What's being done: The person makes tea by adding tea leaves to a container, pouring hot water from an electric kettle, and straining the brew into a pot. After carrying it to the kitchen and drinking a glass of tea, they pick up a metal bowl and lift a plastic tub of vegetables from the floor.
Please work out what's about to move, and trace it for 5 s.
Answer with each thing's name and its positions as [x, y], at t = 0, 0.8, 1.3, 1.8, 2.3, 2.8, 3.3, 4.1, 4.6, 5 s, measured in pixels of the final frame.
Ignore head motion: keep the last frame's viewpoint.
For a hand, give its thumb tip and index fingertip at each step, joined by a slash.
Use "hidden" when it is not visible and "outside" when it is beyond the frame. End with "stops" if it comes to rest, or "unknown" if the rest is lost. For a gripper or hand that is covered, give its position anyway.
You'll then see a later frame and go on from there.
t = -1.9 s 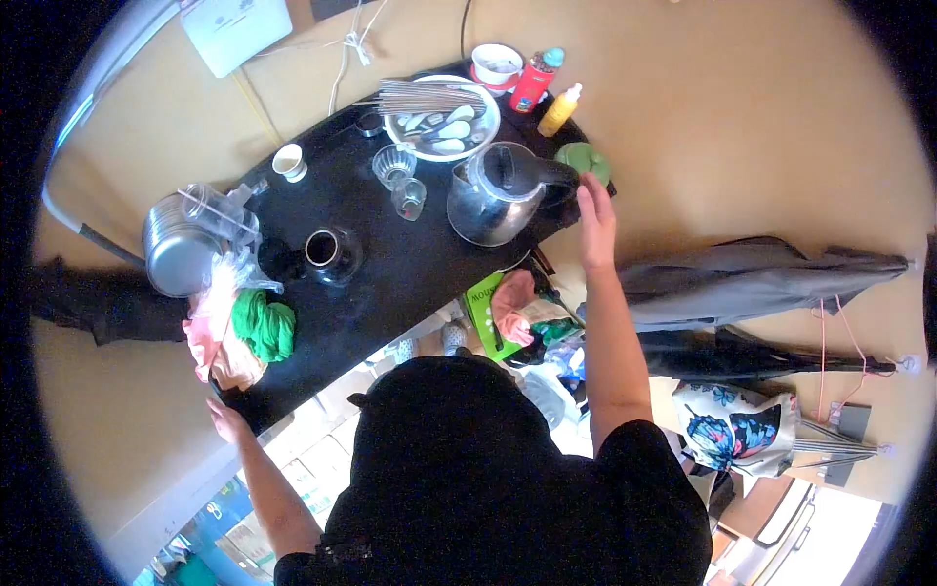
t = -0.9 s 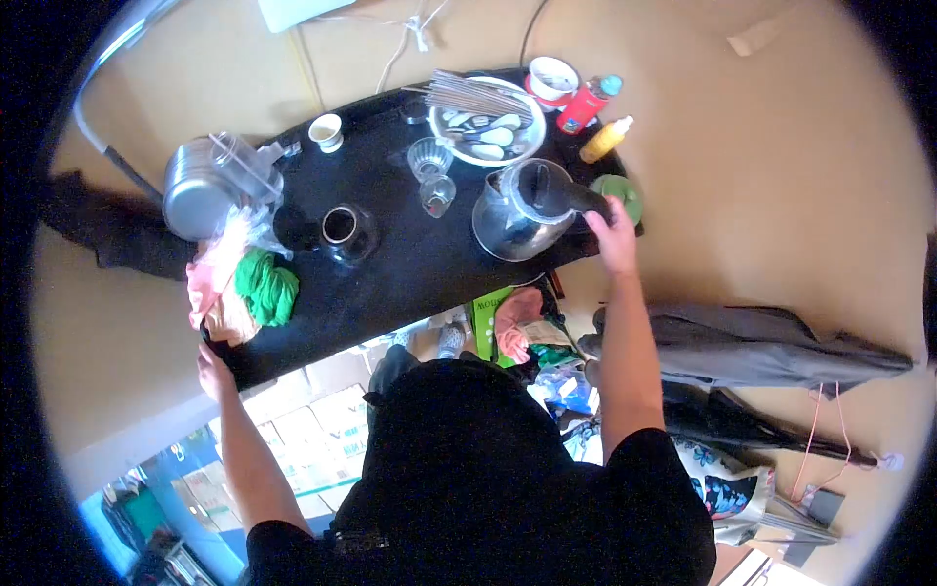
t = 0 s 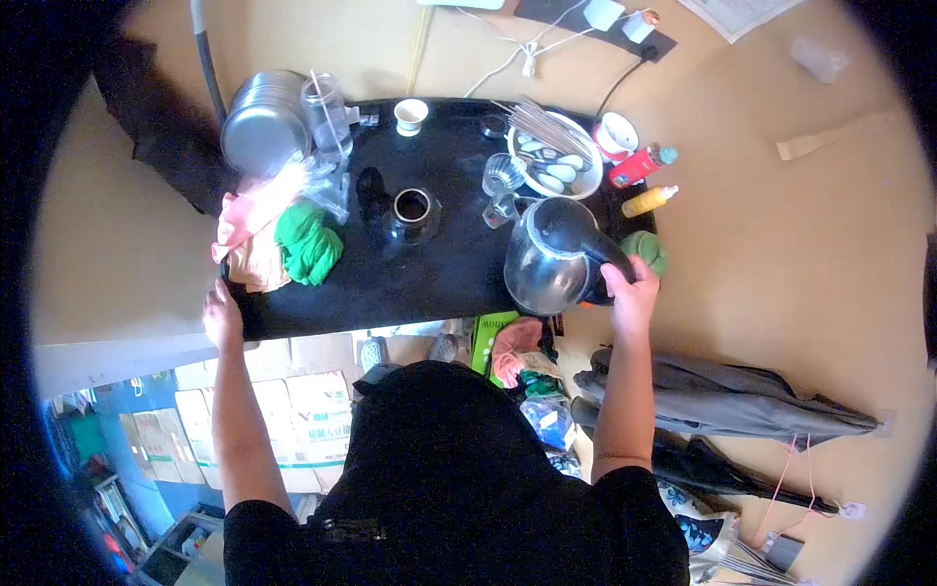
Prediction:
steel electric kettle: [555, 256] [472, 258] [480, 261] [482, 262] [489, 261] stops
right hand: [598, 267]/[612, 255] [494, 240]/[514, 235] [497, 241]/[522, 237] [493, 235]/[521, 232] [501, 234]/[529, 230] [500, 233]/[529, 227] [499, 230]/[535, 226] [496, 227]/[533, 219] stops

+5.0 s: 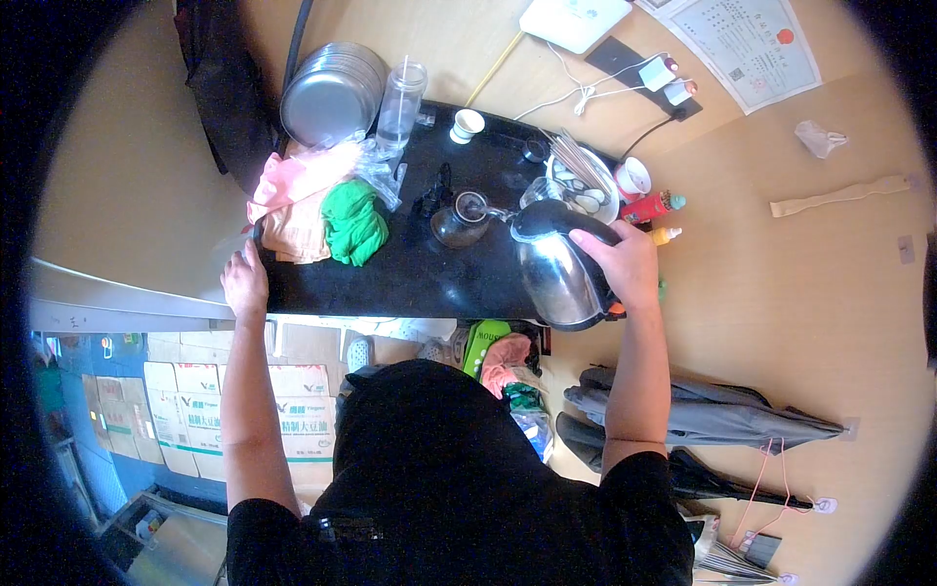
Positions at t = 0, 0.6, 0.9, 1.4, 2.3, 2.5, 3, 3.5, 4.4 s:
steel electric kettle: [562, 264] [564, 263] [565, 263] [559, 262] [545, 258] [541, 259] [531, 254] [591, 265] [604, 266]
right hand: [576, 235]/[599, 240] [577, 234]/[600, 237] [577, 234]/[601, 238] [570, 231]/[591, 228] [557, 227]/[577, 226] [559, 231]/[576, 232] [570, 248]/[576, 245] [638, 288]/[642, 287] [641, 294]/[637, 297]

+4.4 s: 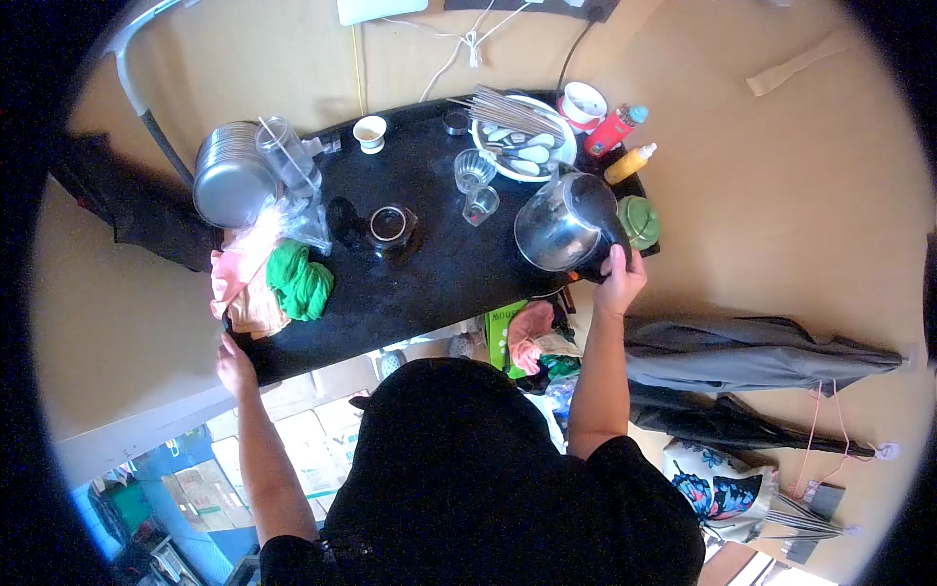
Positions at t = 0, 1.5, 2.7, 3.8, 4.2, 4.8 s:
glass teapot with black handle: [391, 233] [384, 239] [363, 276] stops
cylindrical metal tea strainer: [388, 224] [384, 228] [353, 271] stops
white paper cup: [370, 133] [370, 133] [370, 133] [356, 198] stops
left hand: [225, 332]/[229, 345] [355, 255]/[349, 245] [241, 334]/[221, 335] [241, 329]/[228, 340] [242, 328]/[232, 344] [243, 330]/[234, 347]
right hand: [615, 244]/[613, 249] [547, 347]/[564, 327] [382, 174]/[389, 153] [371, 211]/[367, 195] [367, 253]/[363, 247] [366, 267]/[364, 261]

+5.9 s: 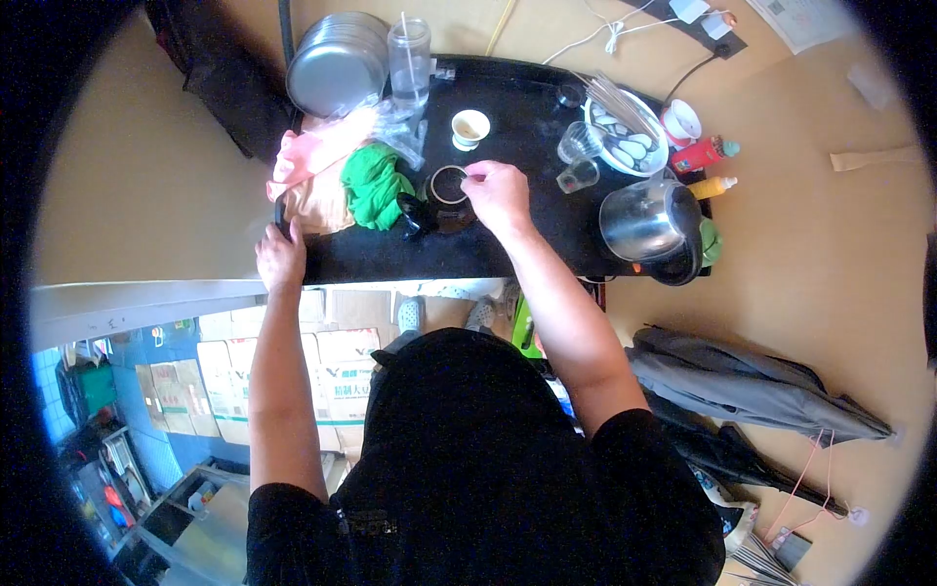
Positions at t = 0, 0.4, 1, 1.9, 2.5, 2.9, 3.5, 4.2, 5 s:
cylindrical metal tea strainer: [449, 186] [456, 179] [462, 170] [460, 179] [451, 183] stops
right hand: [465, 179]/[467, 173] [480, 171]/[477, 163] [500, 161]/[494, 156] [488, 171]/[485, 164] [469, 180]/[471, 173] [508, 198]/[513, 187] [476, 210]/[479, 193] [466, 208]/[461, 201] [466, 207]/[462, 203]

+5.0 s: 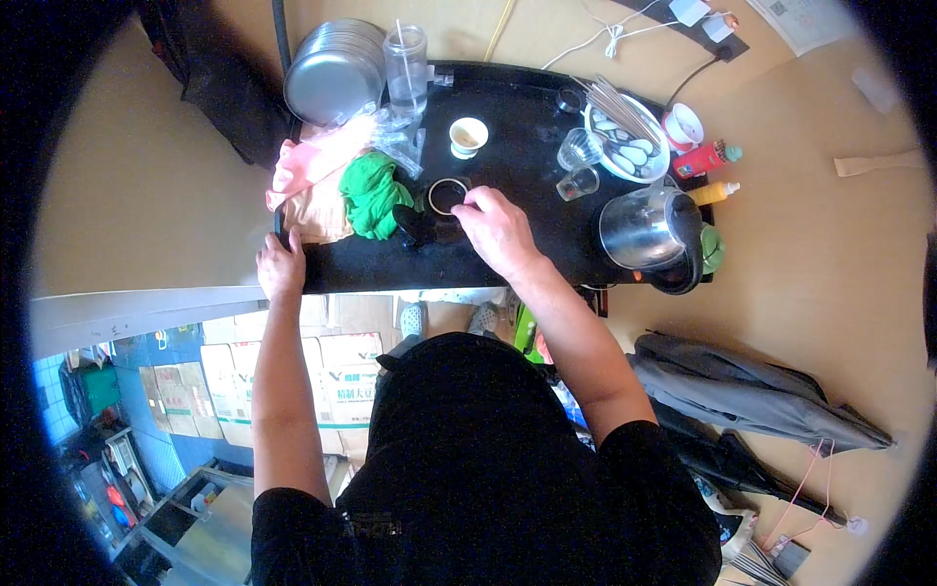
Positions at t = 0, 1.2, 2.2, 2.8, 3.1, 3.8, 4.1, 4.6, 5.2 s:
right hand: [463, 218]/[459, 214] [464, 220]/[458, 214] [463, 219]/[459, 213] [463, 220]/[458, 213] [463, 220]/[457, 213] [461, 216]/[461, 206] [461, 217]/[460, 208] [468, 205]/[469, 196] [484, 187]/[488, 181]

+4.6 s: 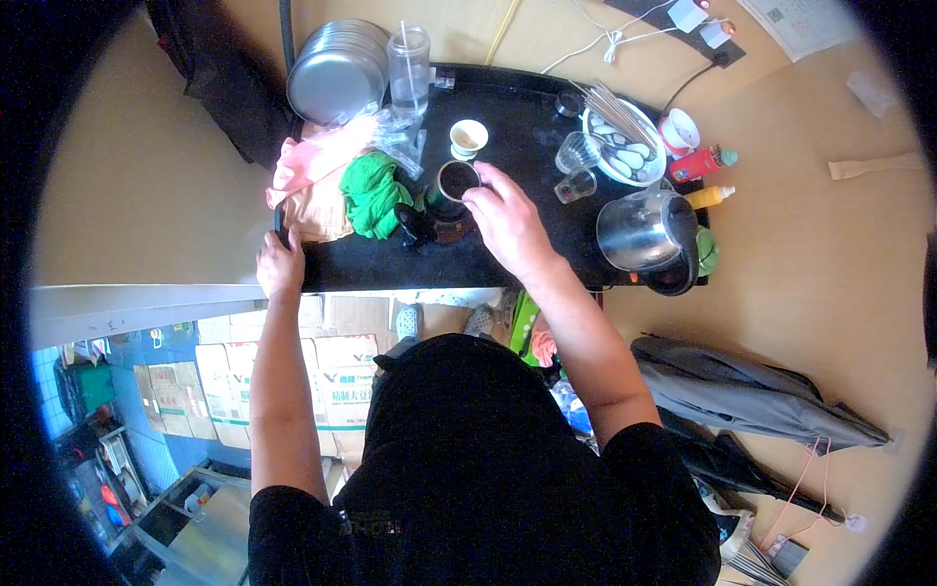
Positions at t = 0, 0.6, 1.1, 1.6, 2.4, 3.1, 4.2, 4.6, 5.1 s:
right hand: [469, 204]/[470, 195] [485, 187]/[489, 181] [489, 184]/[494, 179] [478, 201]/[485, 193] [466, 197]/[484, 149] [446, 215]/[442, 161] [445, 216]/[441, 162] [446, 197]/[456, 139] [474, 162]/[499, 143]

